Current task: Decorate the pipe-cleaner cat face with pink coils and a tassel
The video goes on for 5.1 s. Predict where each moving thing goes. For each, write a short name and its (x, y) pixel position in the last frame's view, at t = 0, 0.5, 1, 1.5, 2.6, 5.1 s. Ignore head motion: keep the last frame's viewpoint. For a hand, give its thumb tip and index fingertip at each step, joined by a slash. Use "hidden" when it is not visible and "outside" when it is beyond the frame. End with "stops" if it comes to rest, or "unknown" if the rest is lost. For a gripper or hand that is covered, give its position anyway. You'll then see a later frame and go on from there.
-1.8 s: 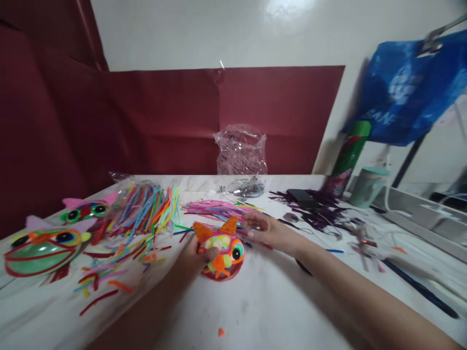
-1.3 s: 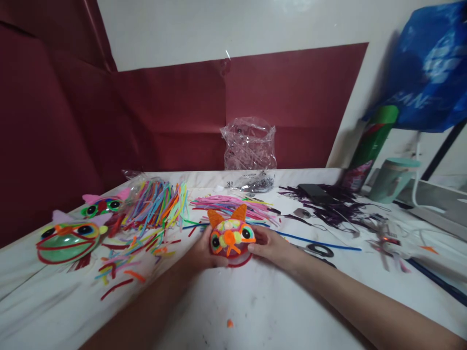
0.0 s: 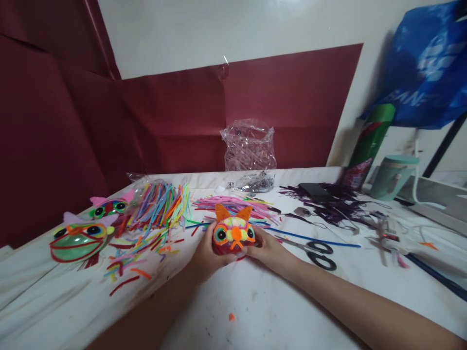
long blue pipe cleaner: (312, 239) (312, 239) (312, 239) (312, 239) (312, 239) (293, 245)
left hand: (236, 258)/(220, 220) (234, 258)/(215, 220) (234, 260)/(221, 221) (235, 259)/(221, 223) (234, 256)/(222, 224) (227, 248)/(217, 221)
right hand: (241, 249)/(237, 230) (241, 254)/(241, 225) (241, 256)/(241, 223) (240, 256)/(240, 227) (238, 257)/(236, 229) (251, 236)/(249, 240)

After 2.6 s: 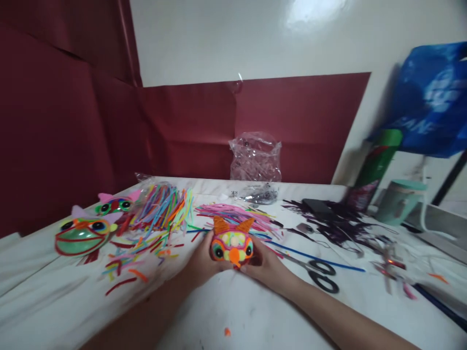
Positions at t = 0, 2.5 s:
long blue pipe cleaner: (310, 257) (296, 261)
left hand: (234, 266)/(224, 232) (228, 258)/(219, 228)
right hand: (238, 267)/(238, 239) (253, 247)/(251, 251)

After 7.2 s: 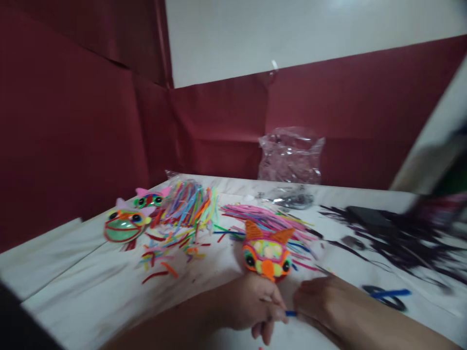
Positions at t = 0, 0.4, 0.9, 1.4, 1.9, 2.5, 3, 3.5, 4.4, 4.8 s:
long blue pipe cleaner: (332, 304) (354, 318) (340, 308) (367, 295) (369, 300) (347, 283) (385, 292) stops
long hot-pink pipe cleaner: hidden hidden hidden hidden hidden hidden hidden hidden (274, 204) (264, 200)
left hand: (282, 318)/(283, 321) (285, 330)/(283, 329) (278, 318)/(270, 315) (276, 312)/(275, 318) (275, 317)/(278, 323) (279, 313)/(273, 318) (288, 308)/(286, 313) (288, 316)/(283, 318) (270, 274)/(282, 261) (262, 265)/(271, 249)

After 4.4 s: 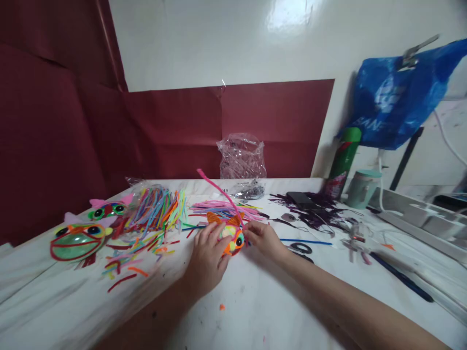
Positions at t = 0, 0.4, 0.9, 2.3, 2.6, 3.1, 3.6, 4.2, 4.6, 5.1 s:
long hot-pink pipe cleaner: (228, 197) (220, 196) (220, 197) (198, 215) (249, 230) (235, 297) (232, 298) (225, 313) (220, 315) (205, 314)
left hand: (225, 252)/(233, 239) (220, 247)/(226, 232) (218, 249)/(225, 231) (230, 254)/(228, 263) (234, 269)/(233, 277) (216, 237)/(215, 245) (244, 290)/(237, 289) (246, 281)/(243, 283) (244, 282)/(241, 281) (239, 272)/(237, 272)
right hand: (243, 232)/(245, 237) (240, 230)/(241, 235) (237, 229)/(241, 233) (228, 257)/(234, 266) (229, 273)/(237, 284) (245, 330)/(252, 327) (245, 245)/(249, 255) (243, 267)/(246, 274) (246, 266)/(248, 278) (245, 268)/(242, 263)

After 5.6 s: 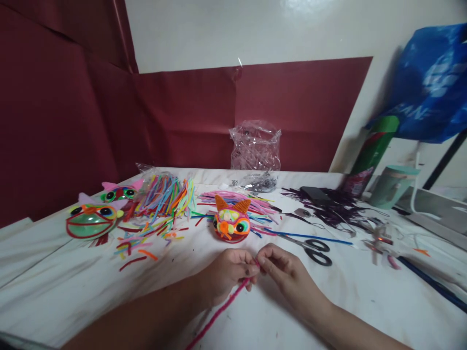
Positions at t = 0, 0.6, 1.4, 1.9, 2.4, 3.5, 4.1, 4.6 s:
long hot-pink pipe cleaner: (223, 308) (220, 305) (213, 313) (204, 329) (213, 321) (213, 317) (213, 315) (211, 319)
left hand: (262, 269)/(255, 272) (256, 260)/(254, 263) (250, 284)/(254, 285) (252, 283)/(253, 285) (258, 277)/(257, 276) (257, 274)/(255, 275) (257, 274)/(252, 274) (254, 281)/(254, 284)
right hand: (258, 256)/(261, 268) (258, 256)/(255, 257) (265, 275)/(257, 284) (263, 274)/(260, 286) (259, 269)/(263, 280) (256, 266)/(257, 275) (256, 263)/(258, 277) (260, 277)/(259, 286)

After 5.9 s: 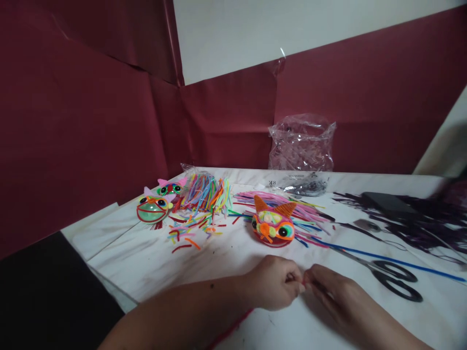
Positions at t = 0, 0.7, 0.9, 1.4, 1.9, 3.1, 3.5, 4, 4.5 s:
long hot-pink pipe cleaner: (249, 313) (264, 308) (259, 305) (259, 308) (305, 276) (307, 278) (306, 268) (305, 277) (261, 310)
left hand: (304, 289)/(303, 293) (311, 270)/(305, 276) (306, 272)/(301, 277) (301, 269)/(300, 274) (299, 276)/(300, 282) (300, 277)/(302, 289) (301, 268)/(299, 277) (299, 277)/(299, 288) (306, 270)/(299, 275)
right hand: (309, 284)/(314, 298) (308, 263)/(308, 270) (310, 265)/(313, 276) (307, 267)/(307, 272) (317, 277)/(313, 285) (317, 282)/(315, 292) (310, 268)/(310, 278) (320, 284)/(314, 291) (310, 267)/(311, 277)

